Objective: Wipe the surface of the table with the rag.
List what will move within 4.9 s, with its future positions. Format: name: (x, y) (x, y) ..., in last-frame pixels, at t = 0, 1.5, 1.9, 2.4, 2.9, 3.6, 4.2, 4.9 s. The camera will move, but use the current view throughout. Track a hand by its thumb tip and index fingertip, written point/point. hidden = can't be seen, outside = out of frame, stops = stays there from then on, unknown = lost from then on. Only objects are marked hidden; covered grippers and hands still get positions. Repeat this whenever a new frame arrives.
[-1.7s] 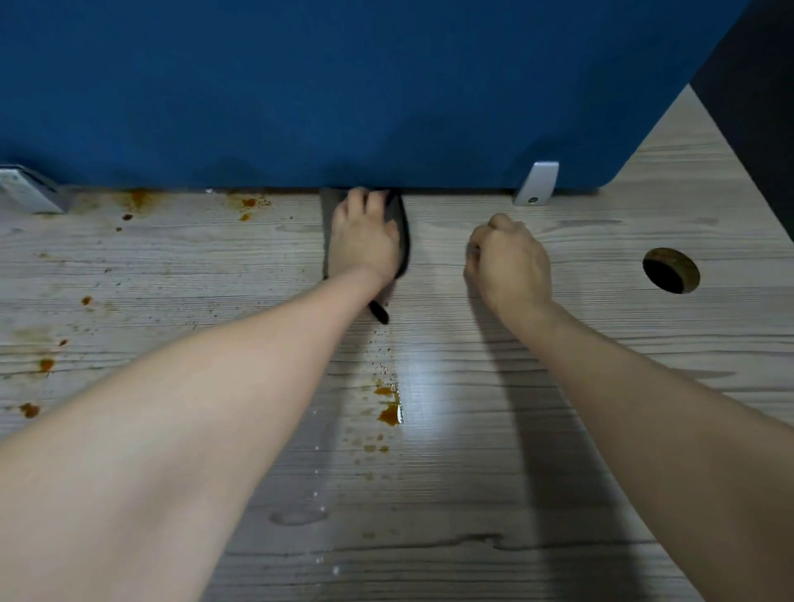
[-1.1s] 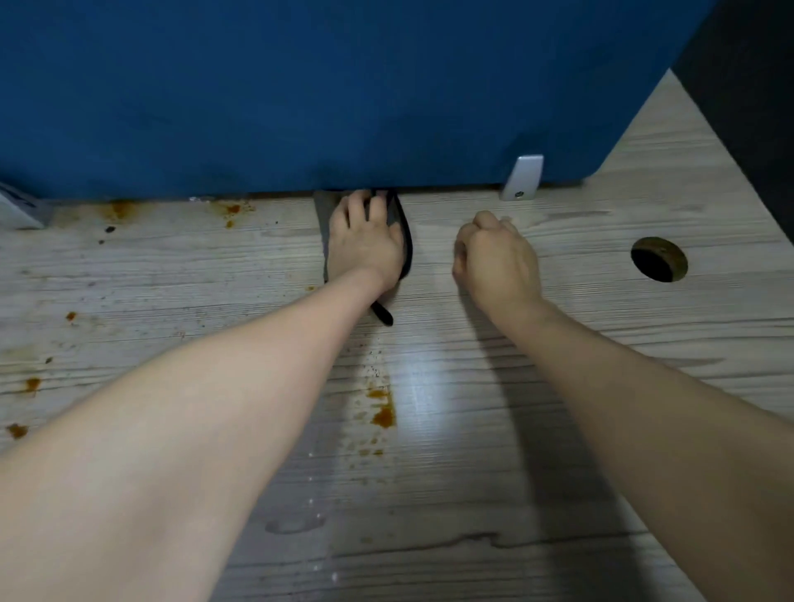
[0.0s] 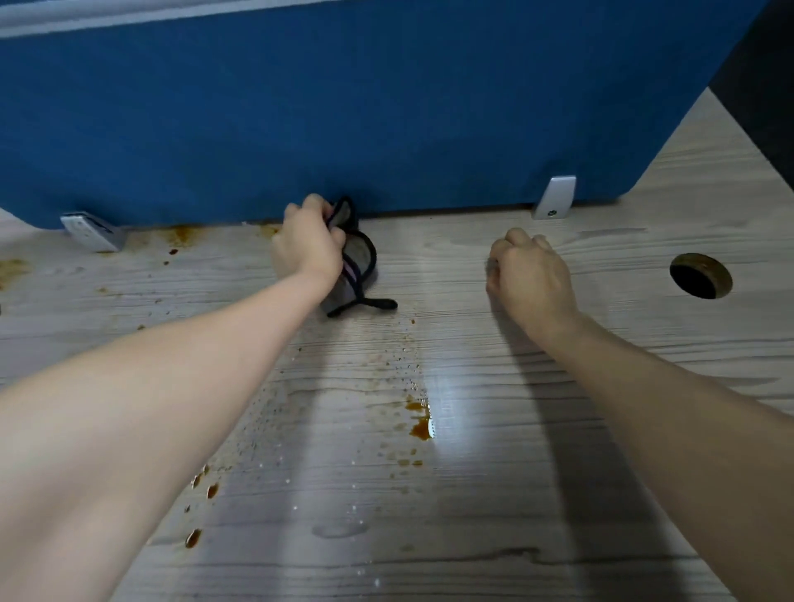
gray and purple rag with black trim: (344, 254) (389, 259) (402, 258) (406, 264) (416, 262) (436, 303) (405, 320) (369, 304)
left hand: (326, 225)/(321, 208) (393, 239)/(375, 217) (412, 252)/(415, 211) (420, 258)/(414, 218) (431, 254)/(415, 215) (452, 298)/(448, 251) (420, 315)/(417, 267) (381, 298)/(373, 254)
right hand: (508, 263)/(499, 261) (506, 264)/(498, 258) (507, 264)/(500, 257) (507, 264)/(498, 257) (502, 268)/(500, 261) (500, 273)/(498, 262) (500, 293)/(493, 258) (498, 293)/(500, 265)

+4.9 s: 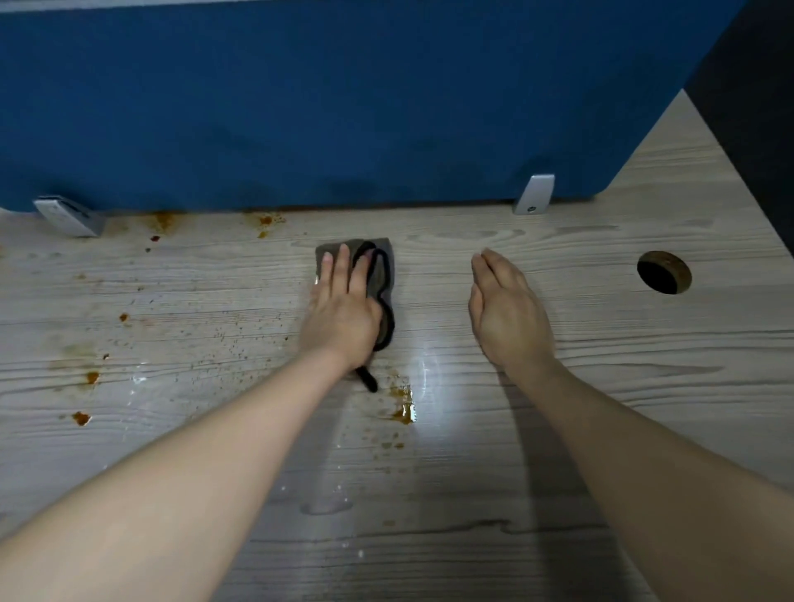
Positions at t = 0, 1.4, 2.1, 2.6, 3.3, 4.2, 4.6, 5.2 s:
gray and purple rag with black trim: (355, 294) (407, 339) (415, 402) (389, 405) (377, 416) (404, 499) (367, 479) (406, 540)
left hand: (366, 289)/(359, 245) (452, 320)/(432, 272) (456, 400)/(458, 346) (427, 399)/(426, 347) (410, 424)/(419, 366) (448, 489)/(439, 428) (411, 464)/(399, 408) (453, 530)/(442, 461)
right hand: (479, 285)/(481, 258) (480, 286)/(482, 258) (517, 358)/(507, 340) (502, 395)/(499, 378) (507, 396)/(504, 380) (547, 501)/(541, 470) (541, 512)/(535, 488) (545, 517)/(537, 490)

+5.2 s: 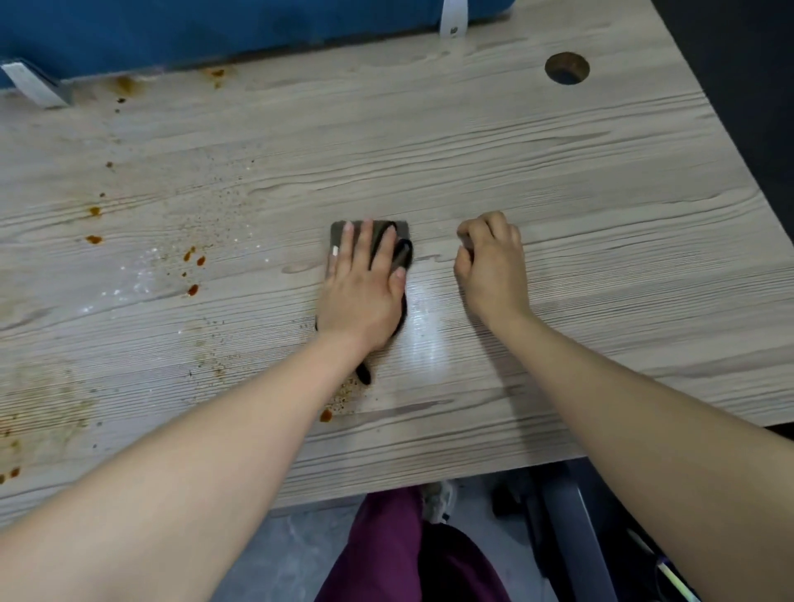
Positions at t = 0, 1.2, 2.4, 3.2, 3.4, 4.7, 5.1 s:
gray and purple rag with black trim: (366, 281) (430, 333) (434, 399) (345, 444) (348, 437) (274, 514) (260, 523)
left hand: (399, 263)/(388, 223) (471, 335)/(466, 285) (471, 412)/(475, 357) (376, 468)/(379, 399) (390, 450)/(385, 387) (194, 457)/(205, 451) (148, 442)/(253, 451)
right hand: (470, 250)/(463, 236) (494, 284)/(495, 271) (515, 366)/(515, 345) (479, 388)/(472, 367) (477, 386)/(472, 364) (334, 457)/(310, 463) (265, 441)/(226, 464)

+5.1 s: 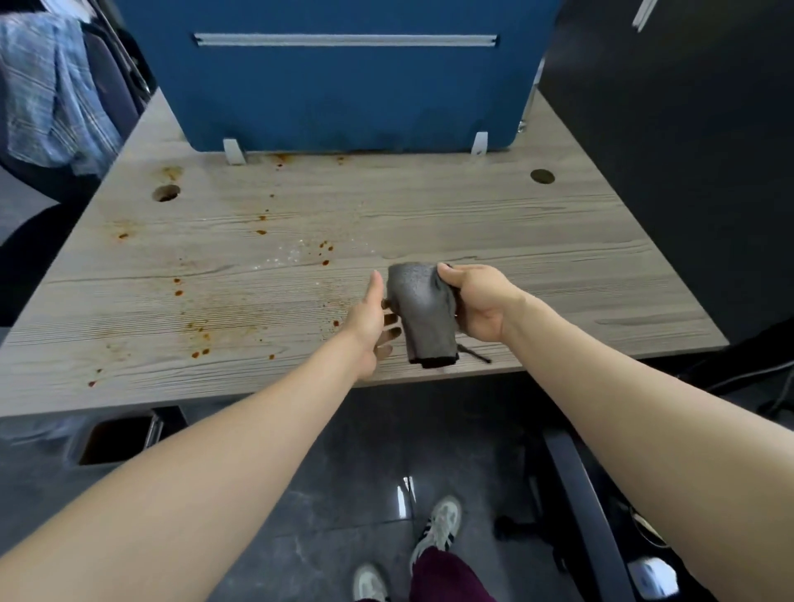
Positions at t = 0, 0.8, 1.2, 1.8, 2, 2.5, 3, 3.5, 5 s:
gray and purple rag with black trim: (423, 313) (397, 336) (398, 319) (398, 324) (409, 333) (410, 326) (404, 317) (415, 323) (389, 269)
left hand: (379, 270)/(404, 303) (414, 320)/(397, 317) (439, 318)/(434, 290) (435, 321)/(426, 289) (447, 333)/(442, 300) (447, 326)/(444, 293) (437, 317)/(433, 283) (442, 313)/(441, 282) (408, 263)/(401, 235)
right hand: (435, 268)/(417, 276) (461, 303)/(459, 305) (476, 317)/(471, 311) (474, 317)/(472, 306) (474, 318)/(471, 305) (477, 318)/(471, 304) (476, 317)/(472, 303) (476, 318)/(471, 303) (452, 268)/(442, 260)

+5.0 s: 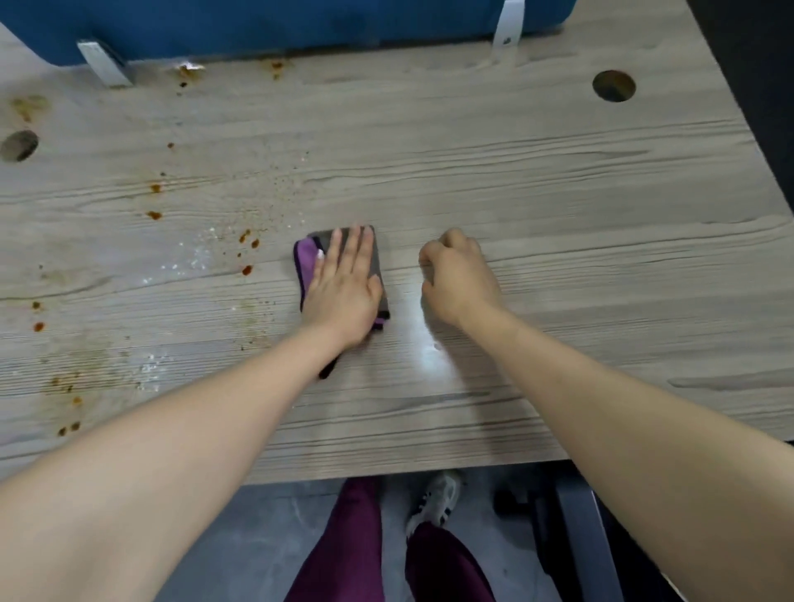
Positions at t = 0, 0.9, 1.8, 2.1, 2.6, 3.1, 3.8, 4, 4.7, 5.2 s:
gray and purple rag with black trim: (341, 279) (310, 196) (327, 158) (336, 179) (328, 151) (338, 123) (348, 111) (355, 89) (355, 85) (417, 67)
left hand: (371, 269)/(361, 221) (339, 187)/(335, 144) (353, 150)/(357, 108) (363, 173)/(373, 130) (361, 152)/(359, 106) (362, 129)/(354, 89) (370, 115)/(361, 76) (380, 90)/(368, 55) (298, 99)/(296, 73) (296, 99)/(290, 69)
right hand: (440, 277)/(426, 261) (396, 206)/(393, 189) (392, 209)/(392, 190) (392, 212)/(392, 192) (391, 211)/(392, 189) (393, 173)/(391, 161) (398, 118)/(400, 100) (400, 114)/(401, 96) (332, 90)/(350, 48) (418, 78)/(417, 54)

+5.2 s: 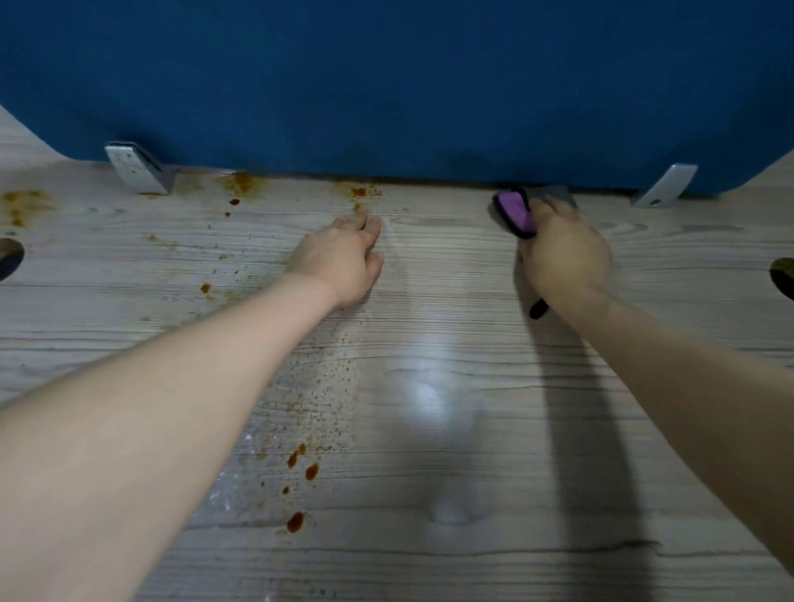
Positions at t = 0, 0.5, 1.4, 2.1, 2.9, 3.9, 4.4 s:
gray and purple rag with black trim: (540, 220) (517, 218) (524, 224) (508, 220) (485, 215) (419, 215) (411, 217)
left hand: (382, 243)/(377, 201) (390, 247)/(381, 201) (400, 250)/(384, 202) (395, 253)/(381, 204) (351, 238)/(350, 202) (275, 260)/(301, 208) (273, 262)/(300, 207)
right hand: (542, 235)/(540, 202) (536, 234)/(510, 190) (521, 219)/(498, 192) (509, 210)/(484, 195) (493, 226)/(464, 193) (429, 222)/(395, 202) (422, 230)/(385, 199)

